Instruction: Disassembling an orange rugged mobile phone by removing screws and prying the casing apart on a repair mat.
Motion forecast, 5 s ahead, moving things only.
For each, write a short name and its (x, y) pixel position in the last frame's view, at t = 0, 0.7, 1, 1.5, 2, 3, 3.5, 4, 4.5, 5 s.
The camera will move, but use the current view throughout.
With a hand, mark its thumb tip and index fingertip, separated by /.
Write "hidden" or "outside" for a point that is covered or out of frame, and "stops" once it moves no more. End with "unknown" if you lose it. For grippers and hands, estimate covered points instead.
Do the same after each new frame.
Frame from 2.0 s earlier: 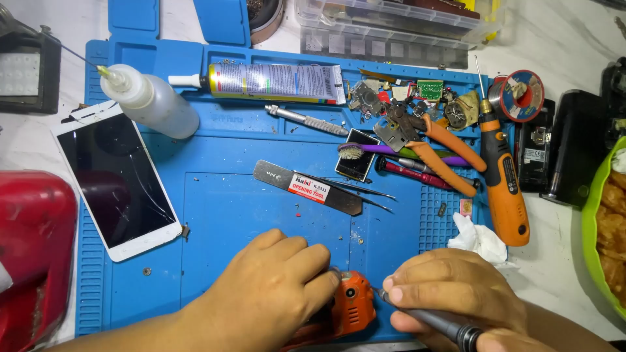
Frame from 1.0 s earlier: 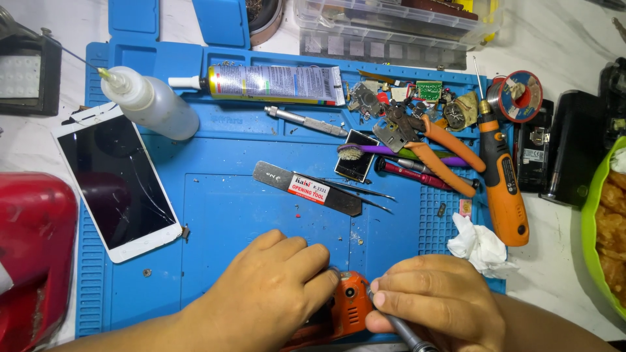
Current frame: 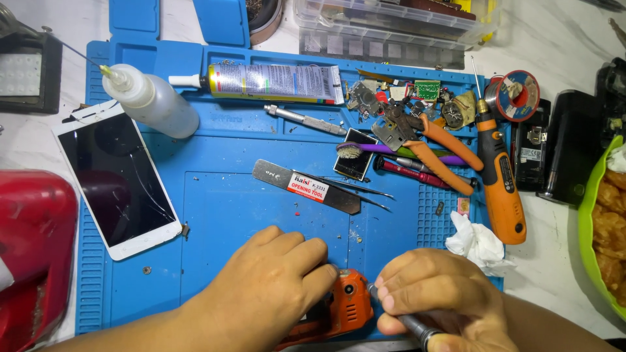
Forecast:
orange rugged phone: (326, 312) (324, 312) (324, 312) (326, 314) (328, 313) (361, 297) (361, 302) (360, 301) stops
gray precision screwdriver with black cap: (403, 315) (397, 330) (393, 327) (408, 322) (411, 314) (391, 250) (386, 255) (383, 256) (381, 254) (379, 253)
left hand: (319, 279)/(313, 282) (322, 275)/(312, 284) (317, 276)/(312, 284) (322, 281)/(307, 290) (323, 280)/(311, 288) (341, 323)/(346, 276) (342, 320)/(330, 300) (339, 314)/(332, 303) (336, 313)/(329, 303) (337, 311)/(334, 286)
right hand: (433, 340)/(391, 307) outside (374, 321)/(395, 350) outside/(413, 341) (423, 334)/(418, 332) (380, 291)/(379, 221) (373, 281)/(366, 229) (372, 276)/(360, 231) (368, 280)/(358, 232) (365, 276)/(356, 228)

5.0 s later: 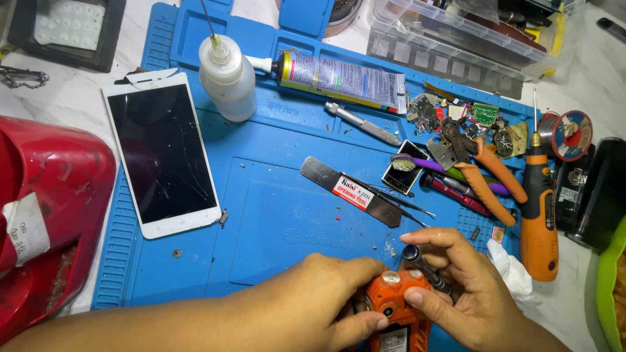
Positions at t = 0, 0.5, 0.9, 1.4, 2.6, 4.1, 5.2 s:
orange rugged phone: (399, 313) (406, 275) (405, 275) (389, 253) (364, 286) (353, 269) (364, 266)
gray precision screwdriver with black cap: (425, 270) (449, 257) (449, 265) (438, 263) (593, 349) (499, 349) (467, 336)
left hand: (383, 325)/(376, 297) (374, 232)/(381, 217) (378, 234)/(384, 214) (380, 255)/(379, 183) (368, 322)/(373, 244) (338, 298)/(374, 223) (364, 300)/(381, 236)
right hand: (409, 292)/(402, 241) (447, 293)/(432, 227) (434, 293)/(430, 232) (416, 270)/(419, 230) (557, 344)/outside outside/(471, 332) outside/(436, 310)

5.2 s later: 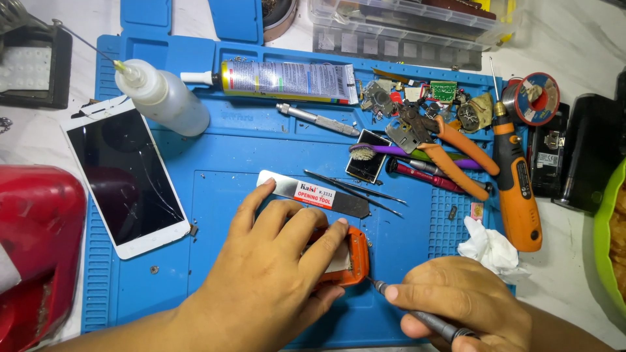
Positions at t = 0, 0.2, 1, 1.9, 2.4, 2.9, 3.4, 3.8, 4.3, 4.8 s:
gray precision screwdriver with black cap: (425, 315) (420, 317) (408, 325) (417, 332) (408, 327) (401, 326) (402, 320) (405, 321) (408, 325) (415, 324)
right hand: (460, 336)/(399, 293) (415, 335)/(390, 300) (382, 333)/(385, 305) outside outside/(400, 336) (389, 318)/outside (404, 340)/(394, 316) outside/(390, 317) (393, 313)/outside (408, 321)/outside

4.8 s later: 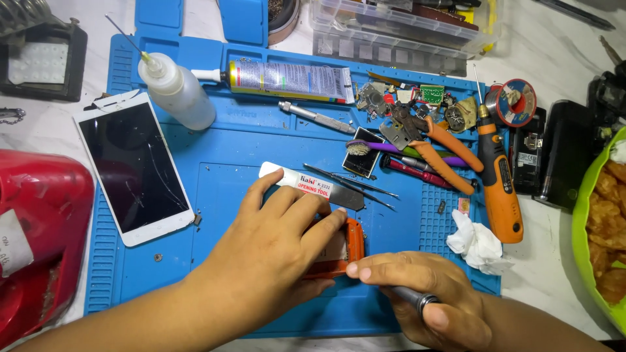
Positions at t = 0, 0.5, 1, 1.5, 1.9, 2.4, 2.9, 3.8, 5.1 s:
orange rugged phone: (331, 249) (331, 250) (326, 246) (316, 299) (347, 251) (326, 234) (313, 240) (289, 254) (308, 277)
gray precision screwdriver with black cap: (406, 292) (460, 283) (474, 280) (476, 244) (601, 203) (436, 153) (423, 194) (430, 223) (408, 215)
left hand: (331, 285)/(340, 215) (327, 280)/(337, 211) (324, 288)/(324, 228) (371, 320)/(360, 242) (381, 219)/(371, 202) (339, 212)/(369, 163) (311, 165)/(366, 169) (327, 166)/(361, 223) (339, 214)/(351, 193)
right hand: (400, 295)/(432, 316) (462, 281)/(423, 262) (436, 266)/(515, 271) (451, 243)/(454, 230) outside (419, 173)/(438, 151) (410, 207)/(402, 180) (428, 233)/(410, 207) (407, 222)/(389, 209)

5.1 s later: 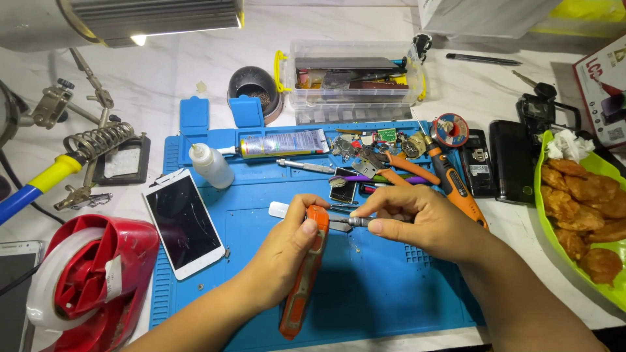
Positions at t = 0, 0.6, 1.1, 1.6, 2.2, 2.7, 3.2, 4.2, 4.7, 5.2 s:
orange rugged phone: (304, 272) (305, 263) (304, 264) (335, 273) (331, 246) (332, 246) (332, 247) (329, 244) (332, 244) (336, 251)
gray precision screwdriver with black cap: (370, 222) (368, 212) (383, 192) (416, 143) (394, 240) (396, 228) (398, 229) (370, 239) (388, 207) (392, 213)
left hand: (312, 221)/(330, 214) (296, 212)/(327, 206) (326, 247)/(312, 201) (324, 254)/(312, 263) (317, 236)/(308, 251) (312, 236)/(309, 252) (314, 238)/(311, 251) (308, 241)/(307, 243) (308, 239)/(308, 244) (311, 245)/(312, 253)
right hand: (369, 226)/(357, 220) (361, 225)/(351, 210) (384, 200)/(396, 189) (423, 160)/(425, 138) (395, 248)/(433, 245) (395, 238)/(434, 227) (378, 233)/(440, 221) (363, 242)/(380, 225) (374, 220)/(414, 181) (386, 224)/(419, 186)

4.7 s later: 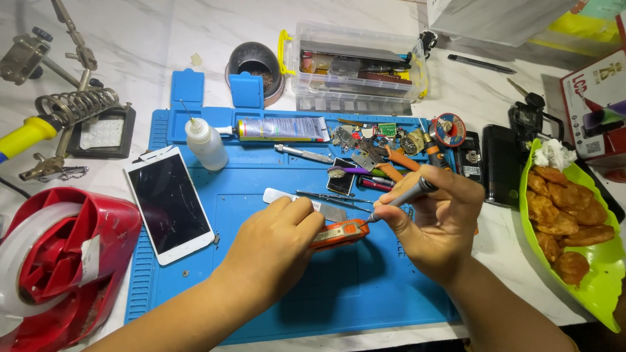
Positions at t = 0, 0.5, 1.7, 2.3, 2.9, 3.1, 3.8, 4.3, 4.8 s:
orange rugged phone: (330, 236) (333, 243) (324, 234) (324, 251) (322, 250) (321, 251) (323, 252) (319, 254) (324, 250)
gray precision screwdriver with black cap: (401, 199) (404, 206) (402, 214) (384, 246) (378, 247) (377, 246) (367, 230) (362, 242) (376, 256)
left hand: (304, 229)/(305, 234) (307, 236)/(308, 243) (308, 246)/(302, 238) (319, 263)/(319, 243) (340, 263)/(319, 244) stops
right hand: (383, 212)/(433, 174) (395, 217)/(437, 180) (375, 219)/(439, 213) (365, 245)/(429, 245) (360, 248)/(420, 243) (356, 251)/(421, 244) (350, 252)/(398, 223) (348, 253)/(392, 239) (357, 259)/(409, 270)

